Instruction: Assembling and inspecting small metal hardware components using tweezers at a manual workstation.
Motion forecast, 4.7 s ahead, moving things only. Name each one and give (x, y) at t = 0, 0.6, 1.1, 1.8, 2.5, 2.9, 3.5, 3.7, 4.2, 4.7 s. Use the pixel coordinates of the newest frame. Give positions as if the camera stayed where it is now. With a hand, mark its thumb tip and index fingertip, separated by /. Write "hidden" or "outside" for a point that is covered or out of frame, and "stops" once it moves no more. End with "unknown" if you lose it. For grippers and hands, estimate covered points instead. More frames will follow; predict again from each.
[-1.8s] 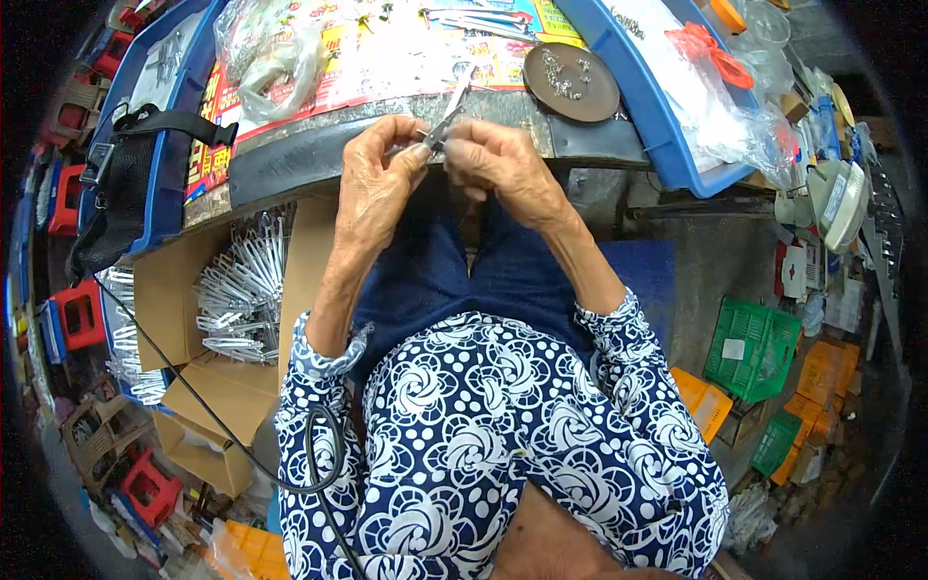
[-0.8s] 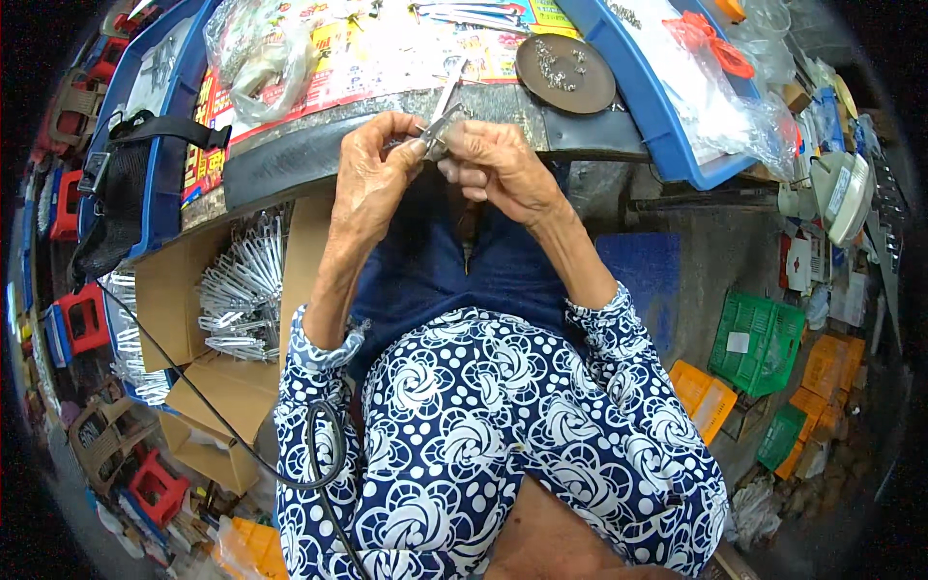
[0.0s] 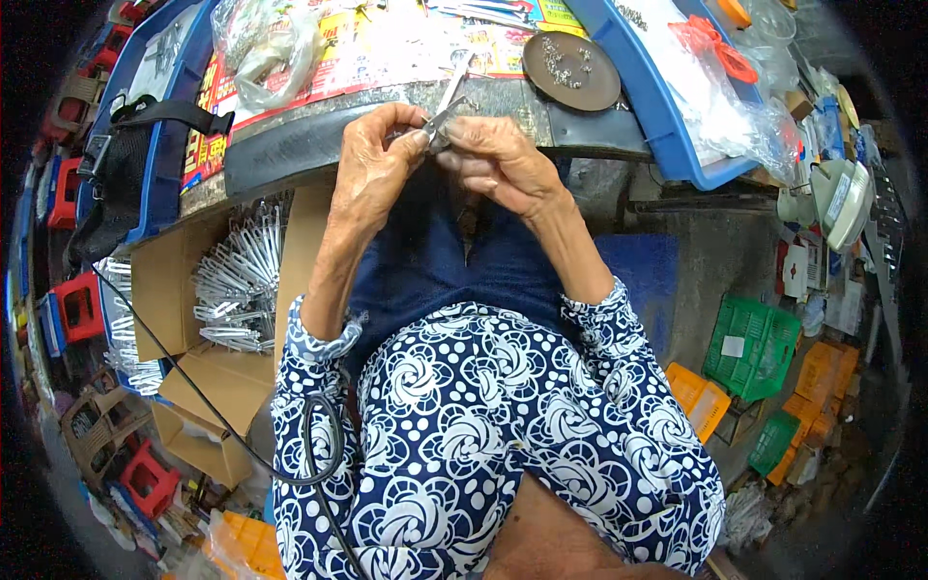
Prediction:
metal lever arm with cross pin: (432, 129) (431, 130) (430, 129) (429, 129) (425, 132) (419, 136) (404, 153) stops
left hand: (425, 138)/(430, 131) (426, 138)/(430, 132) (426, 136)/(430, 129) (423, 139)/(429, 130) (419, 128)/(423, 123) (423, 131)/(425, 128) (401, 137)/(412, 136) stops
right hand: (455, 130)/(443, 141) (452, 132)/(442, 145) (452, 136)/(444, 145) (454, 134)/(441, 143) (434, 141)/(435, 128) (438, 142)/(439, 121) (435, 150)/(437, 147) (433, 154)/(434, 155) (435, 155)/(432, 159) (433, 153)/(427, 161)

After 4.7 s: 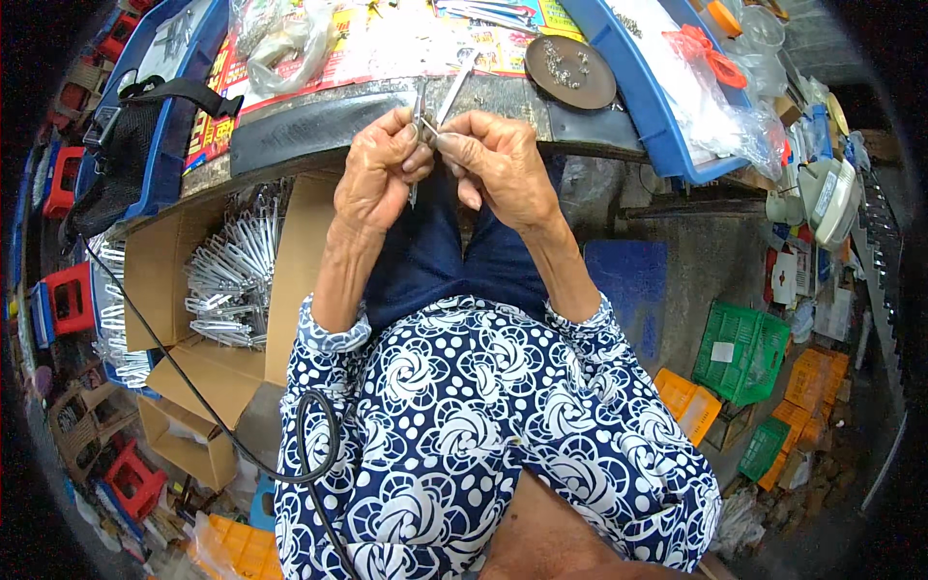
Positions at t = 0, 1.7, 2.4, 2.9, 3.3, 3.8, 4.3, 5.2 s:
metal lever arm with cross pin: (416, 139) (431, 139) (423, 143) (433, 111) (454, 116) (465, 121) (443, 115) (392, 114)
left hand: (414, 128)/(424, 121) (427, 147)/(430, 139) (439, 137)/(435, 129) (428, 121)/(440, 99) (442, 130)/(461, 100) (451, 132)/(476, 106) (443, 120)/(451, 96) (404, 98)/(406, 80)
right hand: (442, 137)/(435, 146) (458, 151)/(451, 156) (449, 140)/(445, 143) (448, 108)/(439, 121) (457, 125)/(461, 127) (473, 124)/(474, 141) (460, 112)/(463, 123) (564, 11)/(554, 6)

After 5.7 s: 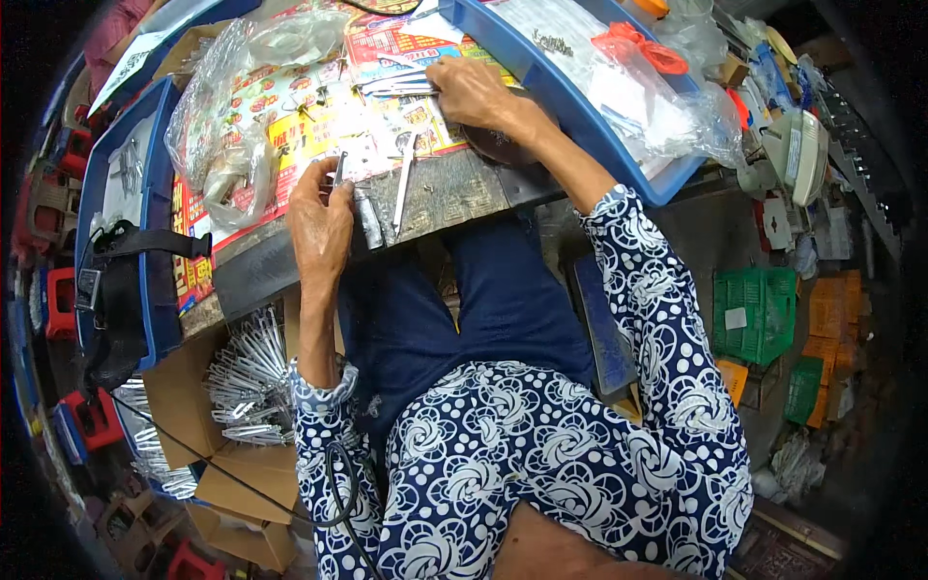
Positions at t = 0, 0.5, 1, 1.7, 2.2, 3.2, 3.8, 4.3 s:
flat metal lever arm: (406, 90) (387, 92) (368, 112) (393, 146) (376, 167) (385, 188) (467, 127) (483, 117)
left hand: (345, 183)/(339, 164) (341, 187)/(331, 166) (358, 136)/(359, 121) (381, 142)/(402, 142) (369, 167)/(385, 163) (373, 179)/(390, 173) (473, 146)/(472, 141) (477, 123)/(468, 110)
right hand: (450, 84)/(442, 86) (422, 102)/(418, 88) (399, 129)/(386, 121) (566, 33)/(559, 31) (546, 54)/(538, 49) (549, 59)/(544, 51) (605, 49)/(597, 53) (573, 185)/(564, 182)

